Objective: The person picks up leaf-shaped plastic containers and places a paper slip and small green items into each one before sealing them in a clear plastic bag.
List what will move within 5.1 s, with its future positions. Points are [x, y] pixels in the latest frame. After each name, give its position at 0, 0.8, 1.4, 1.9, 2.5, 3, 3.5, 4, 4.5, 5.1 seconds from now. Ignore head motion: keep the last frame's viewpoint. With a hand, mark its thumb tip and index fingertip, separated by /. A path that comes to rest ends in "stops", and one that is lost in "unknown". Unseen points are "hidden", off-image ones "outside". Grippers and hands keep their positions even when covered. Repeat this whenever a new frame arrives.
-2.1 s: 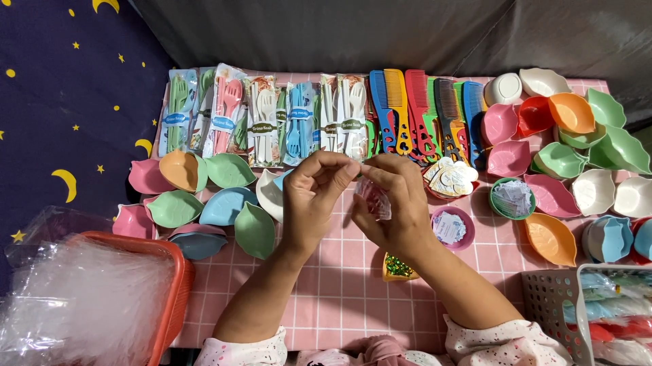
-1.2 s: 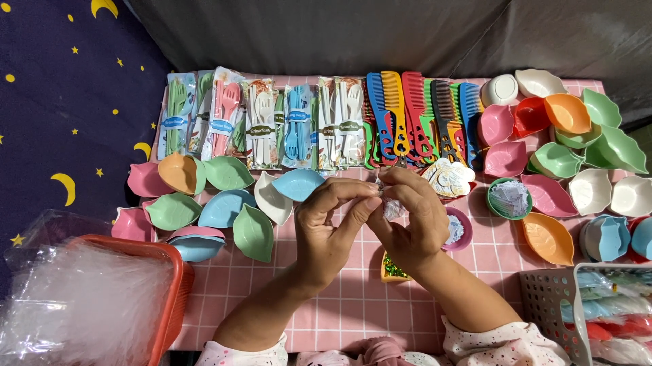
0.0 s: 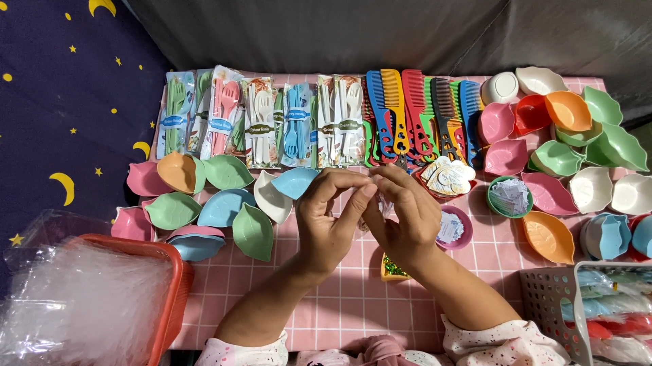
pink leaf-shaped dish in a clear bag: [375, 208] [364, 202] [376, 213] [372, 217] [323, 178] [329, 167] [340, 169] [340, 166] [342, 165] [362, 166]
left hand: [371, 186]/[369, 182] [354, 170]/[357, 150] [388, 196]/[389, 193] [384, 190]/[392, 190] [296, 142]/[303, 144] [292, 142]/[300, 144] [300, 141]/[310, 141] [337, 149]/[325, 138] [320, 149]/[319, 146] [354, 173]/[339, 134]
right hand: [369, 186]/[375, 184] [376, 177]/[370, 166] [380, 180]/[375, 176] [386, 171]/[383, 175] [374, 192]/[373, 182] [343, 201]/[356, 161] [354, 201]/[364, 158] [357, 198]/[366, 156] [357, 196]/[366, 156] [379, 187]/[391, 151]

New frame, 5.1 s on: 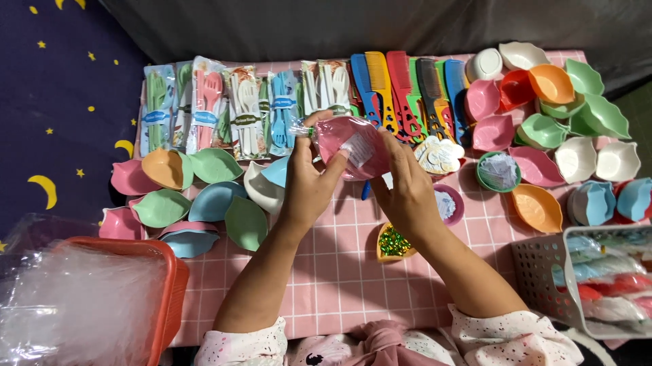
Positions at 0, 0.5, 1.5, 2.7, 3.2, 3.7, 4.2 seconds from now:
pink leaf-shaped dish in a clear bag: [352, 147] [419, 187] [526, 235] outside outside outside outside
left hand: [345, 155]/[328, 116] [392, 182]/[401, 182] [502, 221]/[526, 183] [360, 220]/[348, 171] [328, 214]/[319, 172] [290, 200]/[283, 162] [279, 195]/[273, 162]
right hand: [371, 168]/[380, 130] [422, 212]/[453, 178] [485, 288]/[555, 203] outside outside outside outside

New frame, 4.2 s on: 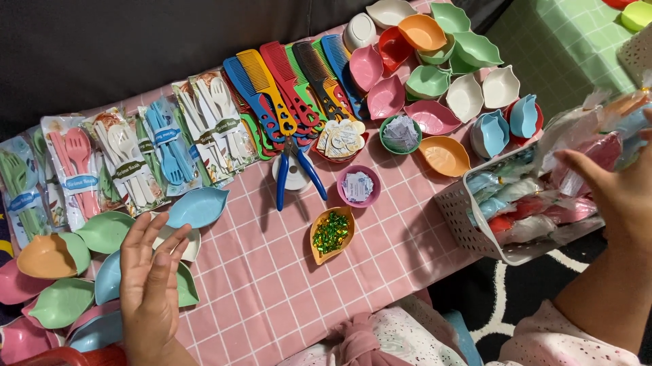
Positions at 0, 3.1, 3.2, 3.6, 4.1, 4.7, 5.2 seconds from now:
pink leaf-shaped dish in a clear bag: [585, 163] [553, 166] stops
orange leaf-shaped dish: [444, 157] [444, 157] [444, 157] [446, 155] [418, 181] [399, 213] [398, 227]
clear plastic bag: hidden hidden outside [254, 309] [254, 302] [251, 304] [275, 297]
right hand: [554, 150]/[634, 107] [396, 187]/[413, 180] [395, 182]/[417, 180] [400, 181]/[421, 186] [391, 214]/[412, 218] [425, 210]/[425, 204] [424, 208]/[422, 197]

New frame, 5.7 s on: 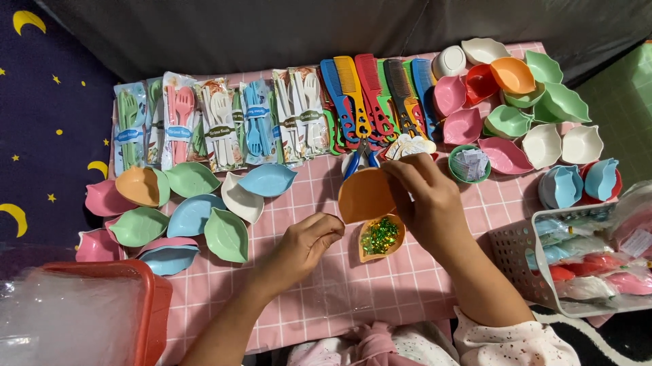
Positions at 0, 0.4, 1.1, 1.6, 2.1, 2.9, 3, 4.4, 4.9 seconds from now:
orange leaf-shaped dish: [367, 195] [341, 216] [332, 210] [334, 216] [328, 215] [326, 216] [327, 216] [332, 218] [334, 187]
clear plastic bag: [331, 269] [327, 245] [329, 226] [333, 228] [327, 226] [326, 227] [326, 227] [331, 224] [335, 187]
small white paper slip: hidden hidden hidden hidden hidden hidden [415, 196] [332, 213] [331, 188]
left hand: [338, 233]/[344, 237] [333, 215]/[337, 217] [315, 204]/[328, 205] [314, 200]/[332, 198] [303, 206]/[323, 202] [303, 203]/[323, 198] [304, 203]/[325, 198] [316, 204]/[328, 201] [313, 171]/[329, 150]
right hand: [391, 172]/[382, 166] [350, 187]/[347, 187] [339, 178]/[334, 179] [369, 162]/[357, 158] [418, 204]/[412, 194] [418, 204]/[415, 196] [422, 200]/[415, 192] [325, 192]/[327, 187] [352, 168]/[351, 162]

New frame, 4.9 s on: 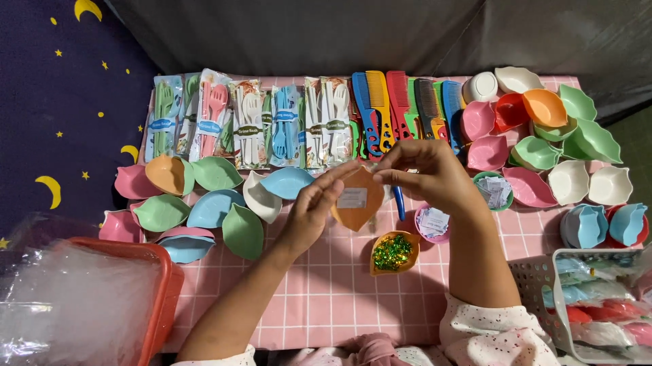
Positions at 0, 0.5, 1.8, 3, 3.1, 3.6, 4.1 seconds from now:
orange leaf-shaped dish: [357, 198] [369, 181] [366, 212] [357, 207] [358, 210] [371, 204] [367, 193]
clear plastic bag: [357, 198] [369, 179] [366, 203] [359, 200] [360, 202] [369, 198] [365, 189]
small white paper slip: [352, 198] [363, 186] [348, 219] [344, 213] [346, 215] [358, 207] [356, 200]
left hand: [338, 180]/[355, 161] [356, 155]/[366, 139] [369, 189]/[377, 191] [367, 180]/[373, 181] [367, 185]/[374, 187] [366, 186]/[370, 176] [355, 175]/[355, 172]
right hand: [375, 182]/[375, 176] [388, 155]/[394, 147] [389, 181]/[375, 172] [381, 187]/[374, 184] [380, 190]/[374, 188] [380, 187]/[371, 181] [374, 179]/[366, 165]

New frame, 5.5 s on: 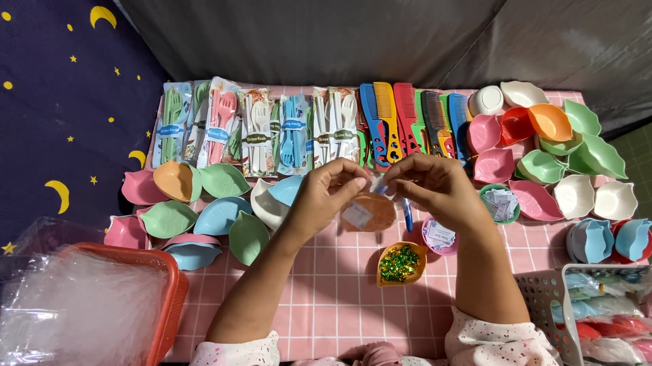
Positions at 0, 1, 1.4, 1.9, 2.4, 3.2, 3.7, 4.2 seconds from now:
orange leaf-shaped dish: [369, 212] [360, 219] [362, 220] [364, 212] [367, 214] [380, 223] [387, 217] [377, 207]
clear plastic bag: [369, 206] [361, 213] [362, 214] [365, 206] [367, 209] [378, 216] [384, 211] [376, 201]
small white paper slip: [357, 216] [346, 223] [348, 225] [347, 217] [355, 218] [370, 227] [377, 221] [370, 216]
left hand: [366, 179]/[370, 173] [364, 188]/[373, 178] [370, 195]/[377, 186] [373, 190]/[379, 185] [375, 190]/[380, 187] [380, 199]/[385, 197] [384, 206]/[383, 184] [363, 180]/[363, 181]
right hand: [390, 187]/[382, 177] [390, 181]/[375, 184] [387, 186]/[372, 190] [384, 183]/[372, 168] [379, 189]/[375, 187] [389, 202]/[383, 199] [391, 192]/[384, 188] [385, 188]/[376, 176]

